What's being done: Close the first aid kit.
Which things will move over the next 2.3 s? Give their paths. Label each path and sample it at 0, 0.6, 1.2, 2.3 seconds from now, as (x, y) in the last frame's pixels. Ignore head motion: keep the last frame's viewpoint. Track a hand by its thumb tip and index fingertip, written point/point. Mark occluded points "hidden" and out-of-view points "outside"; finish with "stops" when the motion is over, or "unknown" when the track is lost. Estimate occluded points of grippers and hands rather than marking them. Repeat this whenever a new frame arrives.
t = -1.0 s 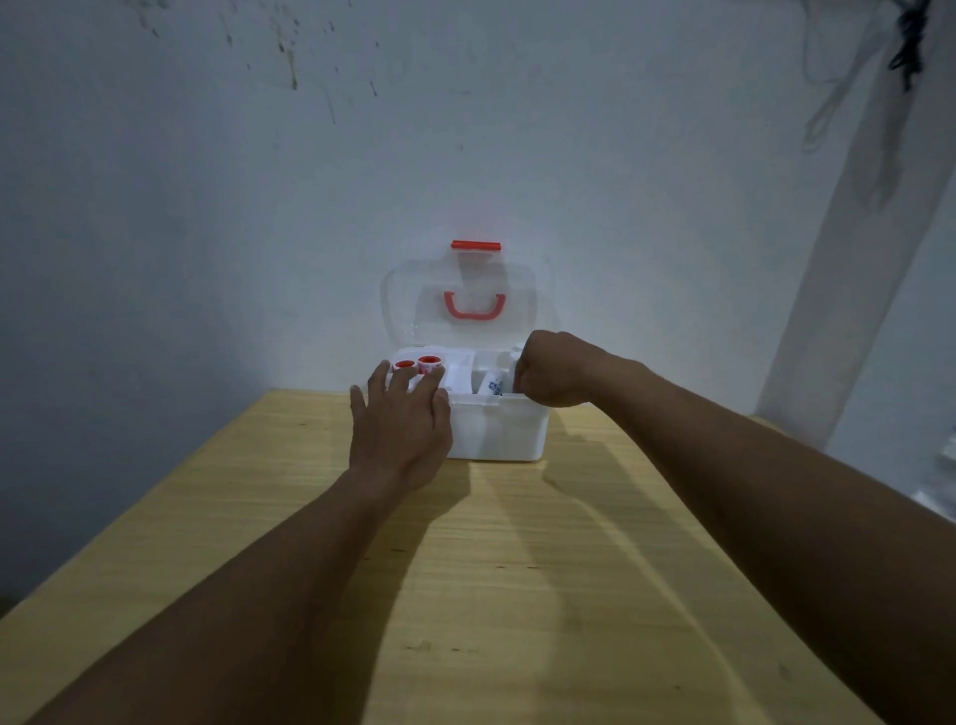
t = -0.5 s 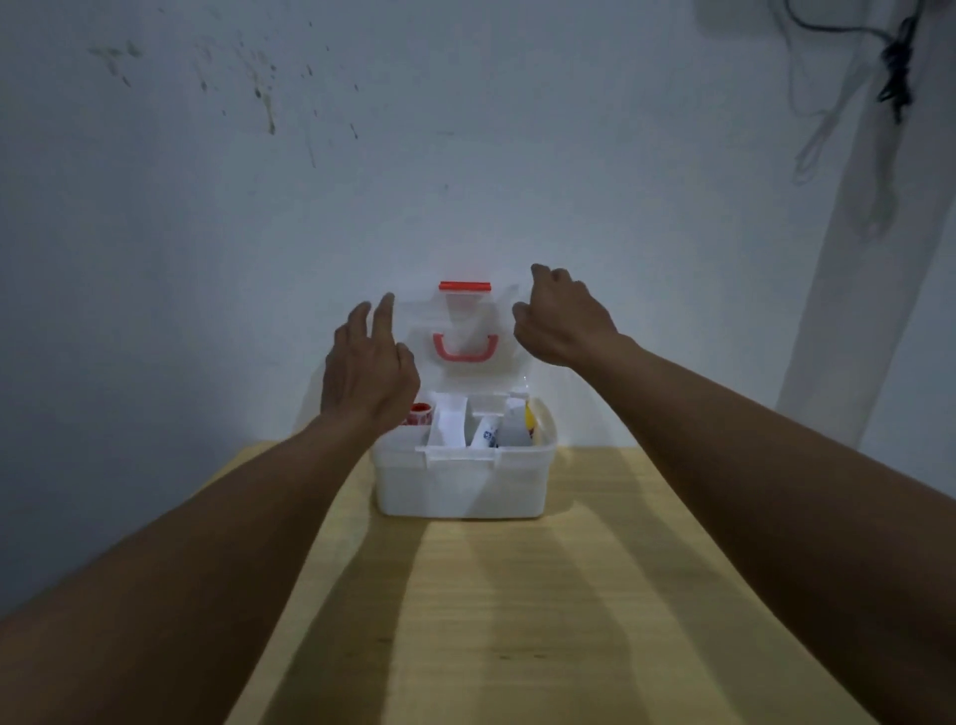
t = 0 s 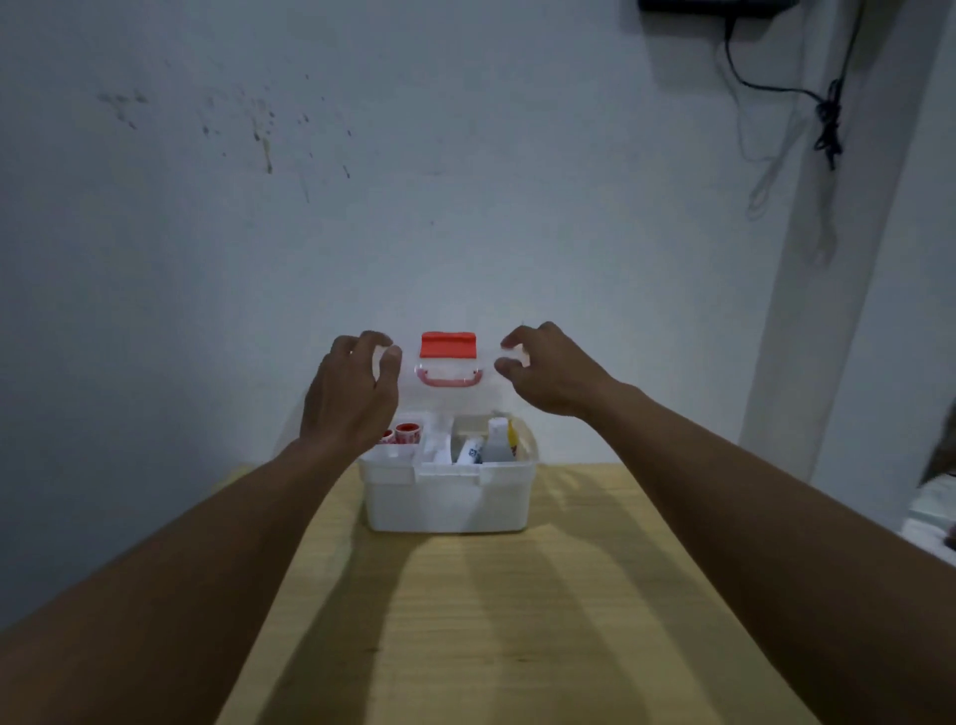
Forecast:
white first aid kit with clear lid and red latch: (450, 431) (449, 470) (447, 471) (472, 468)
left hand: (393, 349)/(389, 344) (407, 424)/(389, 416) (424, 463)/(397, 416) (444, 494)/(421, 418)
right hand: (499, 359)/(506, 343) (487, 418)/(506, 419) (450, 462)/(502, 415) (527, 494)/(534, 416)

